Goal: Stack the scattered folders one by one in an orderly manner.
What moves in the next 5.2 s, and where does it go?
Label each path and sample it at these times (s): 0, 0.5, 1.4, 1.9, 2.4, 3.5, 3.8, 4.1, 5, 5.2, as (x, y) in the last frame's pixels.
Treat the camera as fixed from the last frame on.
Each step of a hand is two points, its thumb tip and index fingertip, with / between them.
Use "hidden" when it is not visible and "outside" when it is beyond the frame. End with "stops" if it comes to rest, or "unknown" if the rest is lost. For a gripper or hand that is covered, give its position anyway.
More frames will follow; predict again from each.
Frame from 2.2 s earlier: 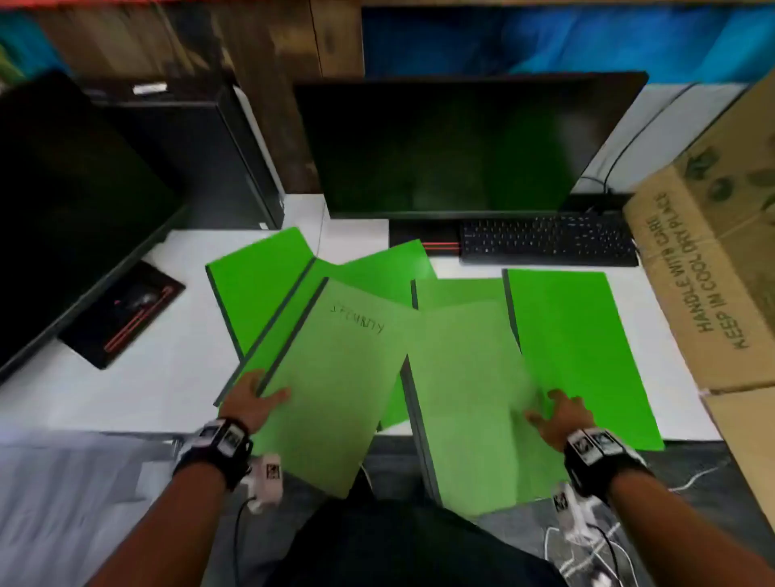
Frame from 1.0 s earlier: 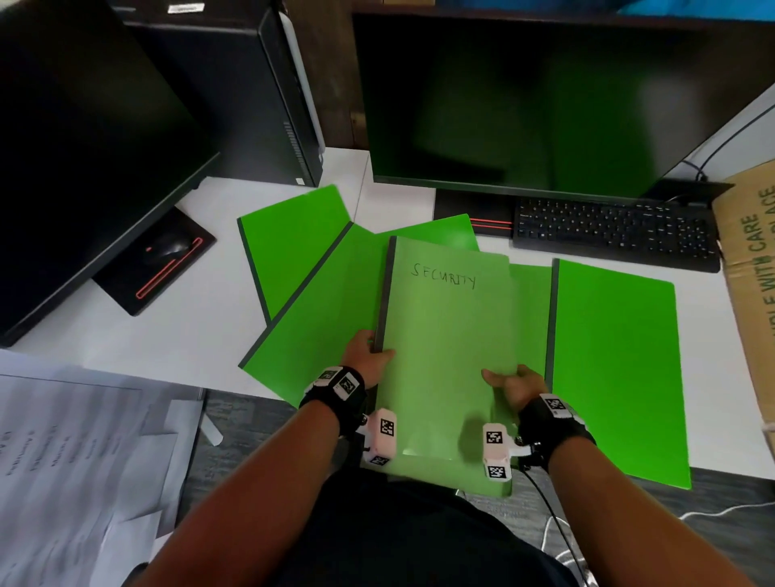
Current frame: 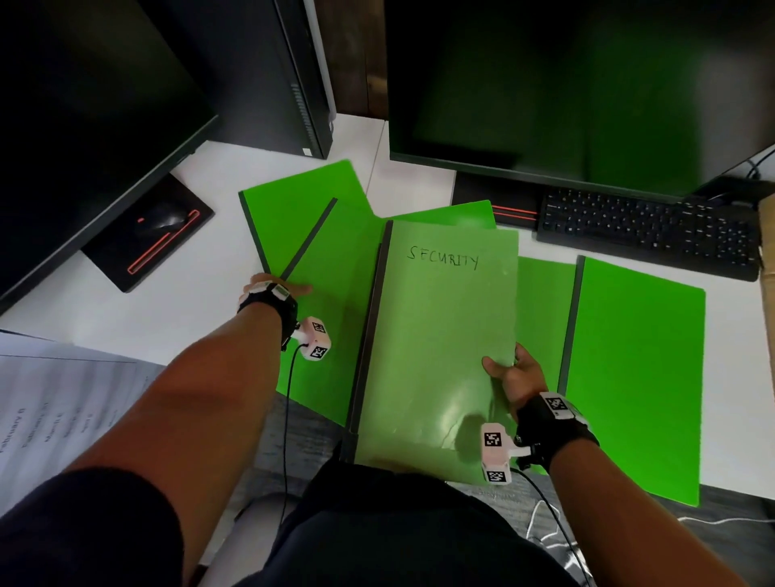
pale green SECURITY folder: (436, 349) (502, 351) hidden hidden hidden hidden hidden hidden hidden hidden
bright green folder: (299, 218) (276, 292) hidden hidden hidden hidden hidden hidden hidden hidden
bright green folder: (332, 303) (301, 317) (440, 390) (392, 344) (389, 340) (368, 342) (362, 345) hidden hidden hidden
bright green folder: (460, 215) (460, 215) (460, 215) (460, 215) (460, 215) (460, 215) (460, 215) (467, 243) (484, 308) (483, 323)
pale green tabbed folder: (542, 315) (542, 315) (542, 315) (542, 315) (542, 315) (519, 283) (543, 269) hidden hidden hidden
bright green folder: (634, 369) (634, 369) (634, 369) (601, 368) (543, 368) (542, 369) (585, 356) (438, 339) (374, 315) (374, 315)
left hand: (314, 286)/(265, 290) (236, 305)/(235, 312) (356, 350)/(359, 339) (317, 327)/(318, 317) (313, 324)/(313, 314) (300, 319)/(303, 304) (300, 318)/(303, 305) (365, 318)/(369, 313) (308, 309)/(306, 304) (308, 309)/(304, 307)
right hand: (484, 365)/(507, 349) (541, 366)/(556, 357) (491, 345)/(494, 330) (483, 383)/(525, 357) (534, 397)/(620, 399) (578, 392)/(593, 381) (638, 396)/(651, 368) (493, 347)/(508, 330) (480, 373)/(529, 361) (493, 383)/(508, 375)

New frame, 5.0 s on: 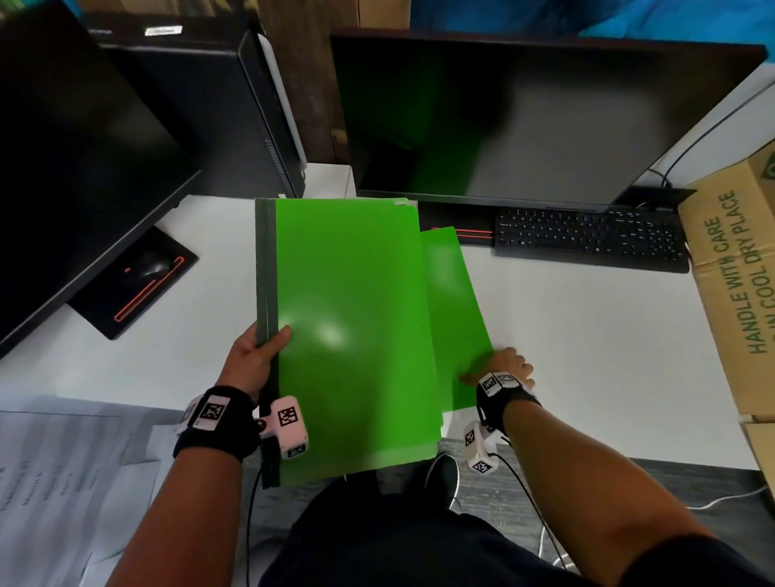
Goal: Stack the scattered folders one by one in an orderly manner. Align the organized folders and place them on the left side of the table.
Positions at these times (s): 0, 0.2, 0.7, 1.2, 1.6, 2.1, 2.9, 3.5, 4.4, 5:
bright green folder: (453, 317) (452, 330) (505, 330) (457, 318) (418, 328) (440, 279) (455, 301) (464, 306) (278, 324) (247, 307)
bright green folder: (354, 333) (351, 332) (324, 331) (325, 344) (324, 312) hidden hidden hidden hidden hidden
left hand: (290, 330)/(289, 328) (291, 331)/(287, 330) (265, 329)/(262, 329) (292, 329)/(287, 334) (325, 327)/(325, 318) (358, 314)/(357, 287) (361, 239)/(367, 242) (359, 278)/(370, 274) (234, 300)/(234, 299) (211, 300)/(214, 299)
right hand: (459, 380)/(502, 364) (472, 389)/(485, 381) (578, 392)/(576, 364) (559, 383)/(556, 355) (469, 392)/(488, 359) (475, 330)/(487, 301) (500, 296)/(525, 267) (498, 320)/(523, 295) (347, 316)/(362, 315) (316, 324)/(332, 313)

